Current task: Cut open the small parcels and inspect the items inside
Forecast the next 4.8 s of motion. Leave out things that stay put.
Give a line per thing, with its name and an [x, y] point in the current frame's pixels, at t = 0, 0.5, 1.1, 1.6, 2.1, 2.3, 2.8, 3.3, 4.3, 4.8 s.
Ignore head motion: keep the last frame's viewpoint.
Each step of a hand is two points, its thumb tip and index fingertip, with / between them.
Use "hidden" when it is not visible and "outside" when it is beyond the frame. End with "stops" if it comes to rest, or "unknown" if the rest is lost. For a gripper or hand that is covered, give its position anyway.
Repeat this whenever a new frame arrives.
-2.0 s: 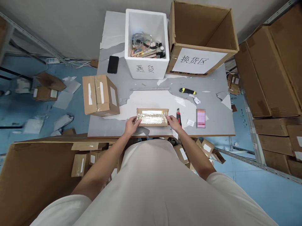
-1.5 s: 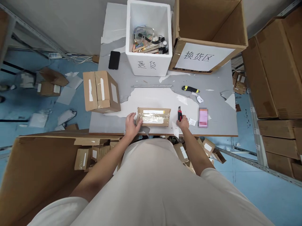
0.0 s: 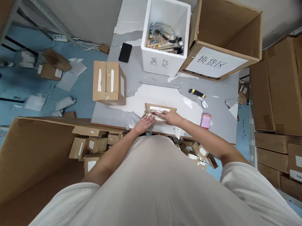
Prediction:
small taped cardboard parcel: [159, 114] [159, 114] [160, 115] [160, 116] [158, 112] [160, 114] [160, 113] [160, 114] [163, 110] [161, 107]
red and black utility knife: [159, 113] [159, 113] [161, 115] [184, 122] [193, 121] [189, 120] [184, 121] [185, 121] [191, 123] [181, 97]
left hand: [150, 124]/[156, 121] [150, 123]/[156, 121] [150, 125]/[156, 122] [151, 125]/[157, 122] [151, 122]/[157, 119] [158, 124]/[160, 111] [159, 125]/[161, 104] [159, 123]/[160, 103] [160, 114]/[156, 99] [149, 111]/[148, 111]
right hand: [165, 118]/[154, 112] [164, 117]/[153, 112] [167, 120]/[157, 115] [191, 125]/[179, 119] [196, 128]/[193, 118] [189, 124]/[189, 116] [185, 124]/[183, 117] [186, 126]/[183, 118] [188, 127]/[188, 123] [178, 99]/[178, 98]

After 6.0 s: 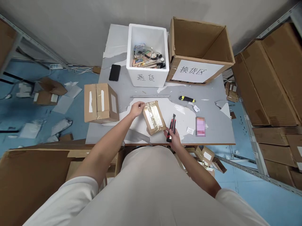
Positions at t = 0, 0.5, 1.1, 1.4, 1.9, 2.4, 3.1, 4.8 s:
red and black utility knife: [172, 127] [172, 108] [174, 122] [174, 122] [173, 121] [173, 122] [172, 127] [178, 119]
left hand: [144, 106]/[145, 105] [139, 123]/[135, 119] [153, 129]/[150, 109] [153, 128]/[150, 109] [154, 127]/[150, 109] [154, 127]/[150, 109] [153, 125]/[151, 109] [140, 129]/[133, 115]
right hand: [170, 128]/[171, 127] [170, 112]/[171, 110] [174, 127]/[176, 118] [174, 127]/[176, 118] [173, 126]/[175, 118] [173, 127]/[174, 118] [176, 132]/[173, 122] [171, 128]/[175, 123]

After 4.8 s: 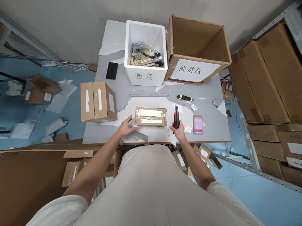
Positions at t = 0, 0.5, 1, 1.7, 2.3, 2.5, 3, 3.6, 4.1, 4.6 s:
red and black utility knife: [176, 118] [169, 114] [169, 109] [168, 115] [171, 111] [173, 108] [151, 117] [163, 117] [179, 119] [176, 123]
left hand: [138, 128]/[132, 114] [137, 122]/[138, 121] [136, 115]/[135, 112] [139, 122]/[138, 120] [140, 117]/[138, 121] [141, 122]/[136, 117] [145, 128]/[151, 125] [145, 128]/[151, 124] [145, 129]/[151, 124] [151, 129]/[148, 111]
right hand: [169, 127]/[174, 122] [165, 121]/[167, 119] [165, 112]/[167, 112] [164, 121]/[167, 119] [165, 115]/[169, 116] [169, 114]/[171, 114] [154, 120]/[147, 115] [170, 118]/[159, 116] [185, 123]/[178, 117] [179, 129]/[177, 121]

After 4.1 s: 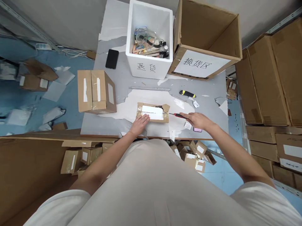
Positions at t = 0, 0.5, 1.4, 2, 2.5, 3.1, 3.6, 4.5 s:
red and black utility knife: [180, 116] [177, 119] [177, 123] [178, 132] [180, 117] [168, 96] [170, 103] [173, 101]
left hand: [144, 123]/[151, 119] [151, 123]/[149, 105] [151, 123]/[149, 105] [151, 123]/[149, 105] [149, 120]/[143, 101] [139, 119]/[137, 118] [142, 108]/[139, 105] [138, 115]/[132, 111]
right hand: [187, 119]/[179, 113] [180, 125]/[178, 117] [180, 127]/[177, 120] [180, 136]/[177, 129] [177, 122]/[181, 115] [165, 101]/[167, 95] [166, 110]/[168, 105] [170, 105]/[170, 103]

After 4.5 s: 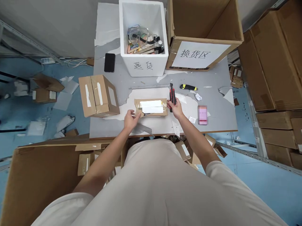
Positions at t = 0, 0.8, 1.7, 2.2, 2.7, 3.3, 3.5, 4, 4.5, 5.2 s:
red and black utility knife: [172, 96] [180, 111] [175, 115] [177, 123] [179, 109] [174, 106] [170, 112] stops
left hand: [140, 114]/[134, 111] [154, 118]/[151, 99] [154, 117]/[152, 99] [154, 118]/[151, 99] [152, 112]/[147, 97] [151, 125]/[153, 114] [151, 125]/[152, 115] [154, 126]/[153, 114] [154, 126]/[153, 113] [135, 118]/[141, 102]
right hand: [170, 101]/[170, 98] [176, 115]/[175, 107] [175, 119]/[173, 111] [179, 127]/[176, 119] [180, 114]/[180, 108] [173, 109]/[177, 102] [156, 110]/[154, 100] [151, 103]/[150, 100] [139, 98]/[138, 98] [153, 115]/[151, 109]

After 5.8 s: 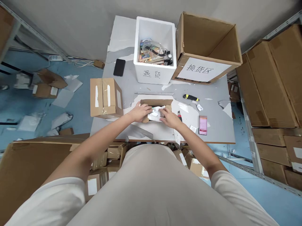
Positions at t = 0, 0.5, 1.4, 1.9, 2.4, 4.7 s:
crumpled white packing paper: [155, 114] [157, 113] [155, 113] [155, 113] [158, 111] [193, 117]
left hand: [143, 117]/[153, 111] [145, 120]/[148, 116] [143, 125]/[146, 117] [147, 122]/[144, 117] [140, 124]/[144, 110] [166, 119]/[167, 117]
right hand: [160, 121]/[159, 113] [162, 121]/[161, 118] [161, 120]/[160, 118] [162, 118]/[160, 118] [140, 117]/[144, 114] [187, 117]/[186, 117]

